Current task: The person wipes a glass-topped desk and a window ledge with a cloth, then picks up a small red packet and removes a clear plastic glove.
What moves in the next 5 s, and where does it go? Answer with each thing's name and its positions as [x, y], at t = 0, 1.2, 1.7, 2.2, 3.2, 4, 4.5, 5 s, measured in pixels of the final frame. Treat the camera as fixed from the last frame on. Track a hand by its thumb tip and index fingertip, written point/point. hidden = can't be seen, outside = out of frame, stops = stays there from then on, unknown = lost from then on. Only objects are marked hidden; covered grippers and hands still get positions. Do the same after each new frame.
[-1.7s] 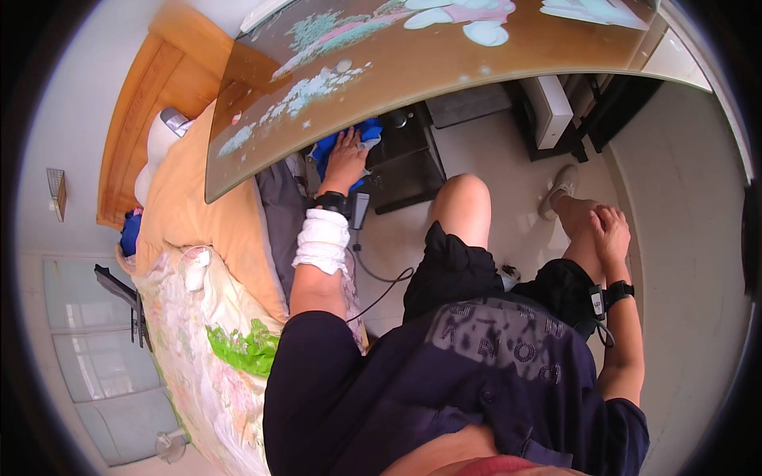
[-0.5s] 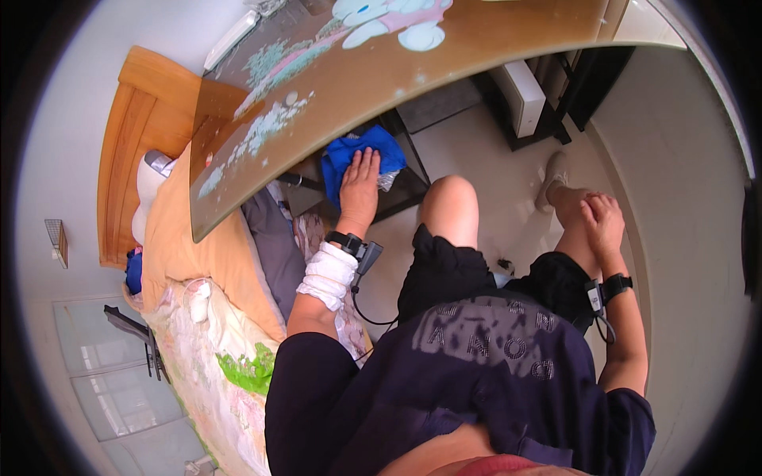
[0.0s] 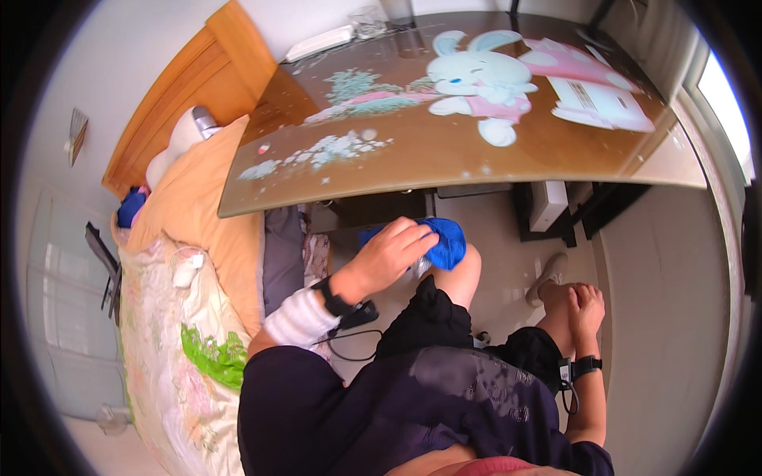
blue and silver cleaning cloth: [429, 245] [308, 139] [498, 120] [270, 137] hidden [432, 58] [466, 39] [570, 133]
left hand: [416, 246]/[434, 233] [331, 141]/[318, 119] [529, 138]/[516, 106] [292, 139]/[280, 125] unknown
right hand: [572, 287]/[576, 285] [567, 280]/[572, 279] [570, 280]/[575, 280] [574, 276]/[578, 274] [586, 255]/[589, 256] [595, 244]/[596, 242] [599, 247]/[601, 246] [593, 237]/[596, 236]

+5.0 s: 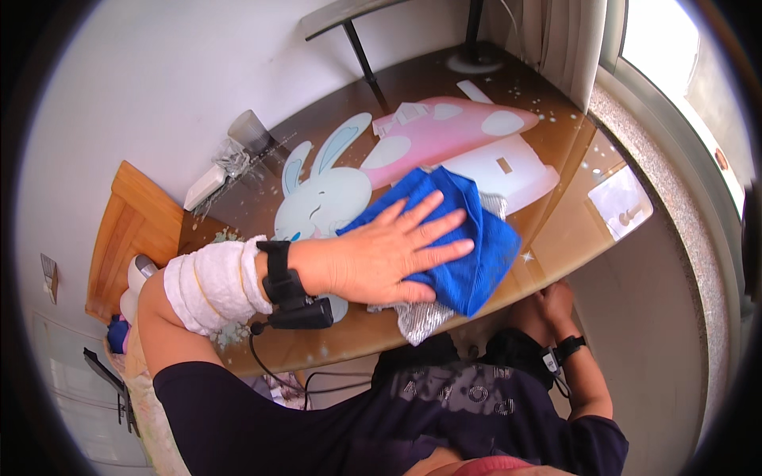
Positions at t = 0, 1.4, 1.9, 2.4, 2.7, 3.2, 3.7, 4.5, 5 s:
blue and silver cleaning cloth: [444, 243] [417, 35] [325, 23] outside outside [473, 153] [515, 193] [512, 200] [603, 177]
left hand: [426, 299]/[469, 245] [389, 35]/[405, 12] [342, 10]/[332, 11] outside [438, 2]/outside [476, 144]/[490, 124] [519, 242]/[530, 190] [353, 288]/[352, 232] [337, 309]/[336, 257]
right hand: [533, 288]/[539, 281] [540, 284]/[541, 281] [544, 284]/[545, 281] [543, 283]/[545, 281] [541, 281]/[543, 278] [540, 284]/[541, 278] [542, 283]/[544, 281] [439, 254]/[446, 200] [547, 184]/[559, 150]

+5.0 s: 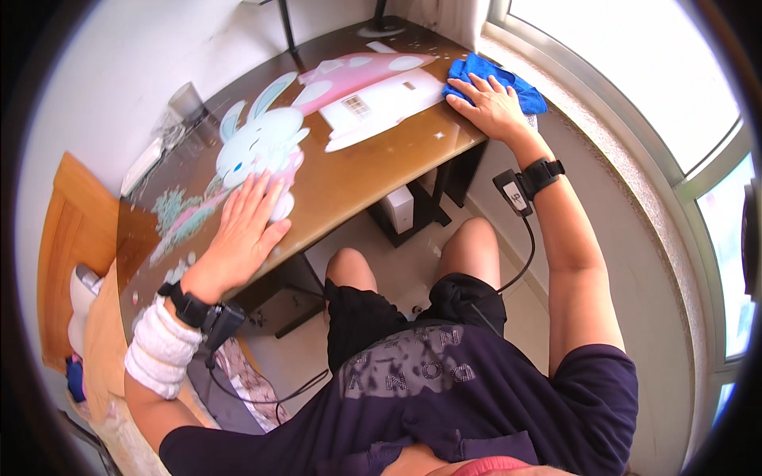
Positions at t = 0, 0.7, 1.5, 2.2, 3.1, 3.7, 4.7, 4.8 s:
blue and silver cleaning cloth: [495, 90] [391, 140] [434, 133] [466, 159] [425, 190] [412, 186] [362, 329] [359, 333]
left hand: [283, 225]/[276, 182] [238, 267]/[253, 219] [232, 268]/[240, 223] [237, 275]/[231, 234] [225, 290]/[219, 245] [246, 266]/[241, 224] [349, 320]/[339, 300] [346, 323]/[337, 305]
right hand: [448, 101]/[455, 79] [380, 191]/[360, 173] [408, 179]/[396, 151] [483, 151]/[484, 145] [425, 185]/[437, 176] [412, 179]/[413, 154] [368, 303]/[348, 295] [371, 306]/[351, 297]

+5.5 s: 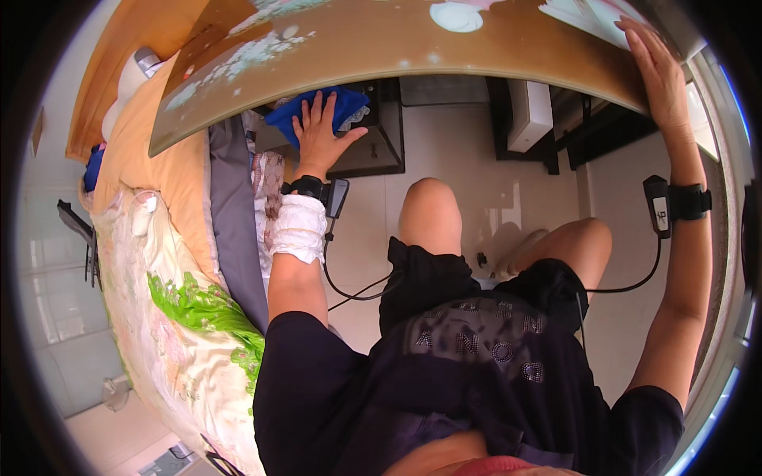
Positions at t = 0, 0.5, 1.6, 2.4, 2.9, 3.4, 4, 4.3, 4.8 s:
blue and silver cleaning cloth: [318, 115] [343, 119] [277, 135] [354, 92] [298, 124] [336, 118] [347, 106] [328, 109] [337, 105]
left hand: [359, 126]/[334, 96] [365, 131]/[358, 112] [318, 133]/[307, 124] [389, 71]/[381, 66] [325, 145]/[317, 126] [350, 136]/[338, 118] [366, 109]/[359, 100] [356, 114]/[338, 103] [361, 109]/[342, 96]
right hand: [630, 35]/[620, 18] [626, 35]/[633, 46] [630, 38]/[639, 54] [632, 34]/[640, 50] [637, 49]/[636, 42] [632, 38]/[641, 55] [642, 61]/[641, 62] [692, 265]/[693, 257] [698, 363]/[708, 363]

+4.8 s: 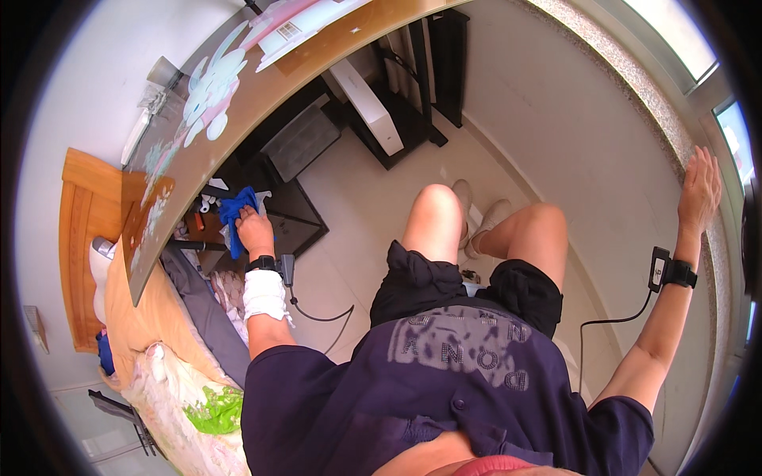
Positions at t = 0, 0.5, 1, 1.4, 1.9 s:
blue and silver cleaning cloth: [243, 214] [241, 209] [358, 140] [367, 134] [382, 137]
left hand: [260, 206]/[243, 206] [252, 203]/[248, 199] [368, 126]/[340, 133] [377, 111]/[347, 120] [389, 118]/[358, 124]
right hand: [691, 158]/[701, 146] [692, 164]/[697, 156] [700, 176]/[702, 167] [707, 191]/[706, 178] [706, 186]/[706, 173]

